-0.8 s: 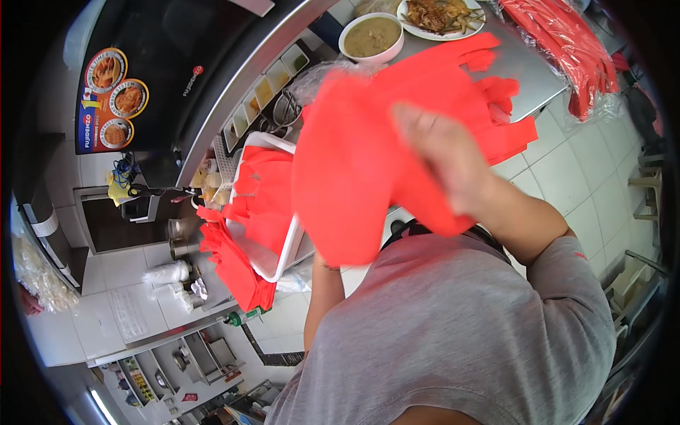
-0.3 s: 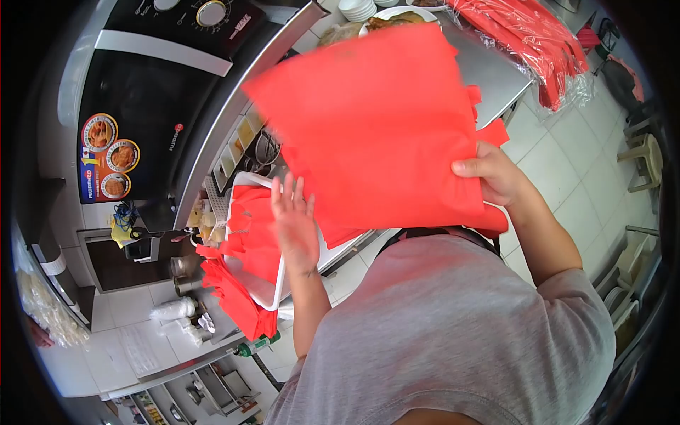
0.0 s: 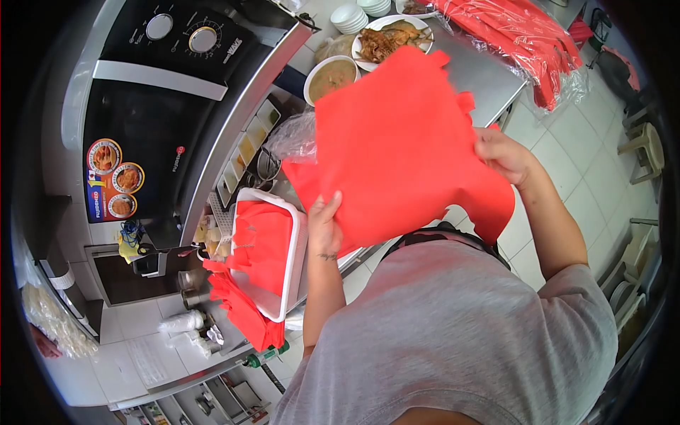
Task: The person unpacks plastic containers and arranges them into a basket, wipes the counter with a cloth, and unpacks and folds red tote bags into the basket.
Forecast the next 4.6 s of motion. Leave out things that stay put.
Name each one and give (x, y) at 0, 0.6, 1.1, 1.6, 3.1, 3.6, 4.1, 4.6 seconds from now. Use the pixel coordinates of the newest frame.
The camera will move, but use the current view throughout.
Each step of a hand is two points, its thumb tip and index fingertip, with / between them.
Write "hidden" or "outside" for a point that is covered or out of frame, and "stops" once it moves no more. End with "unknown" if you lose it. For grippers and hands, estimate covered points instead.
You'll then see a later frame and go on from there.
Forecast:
red tote bag: (398, 154) (365, 151) (247, 251) (225, 271) (253, 258) stops
red tote bag: (360, 215) (360, 215) (360, 215) (360, 215) (311, 201) (398, 217) (379, 153) (298, 206)
left hand: (342, 195)/(335, 177) (263, 210)/(242, 192) (199, 305)/(198, 302) (243, 322)/(238, 315) (269, 263)/(258, 247) (327, 223)/(328, 197) (356, 195)/(363, 180) (252, 230)/(231, 211)
right hand: (471, 141)/(445, 132) (439, 108)/(423, 75) (297, 186)/(288, 180) (259, 226)/(250, 229) (338, 228)/(338, 226) (447, 142)/(411, 126) (478, 125)/(460, 126) (422, 112)/(406, 73)

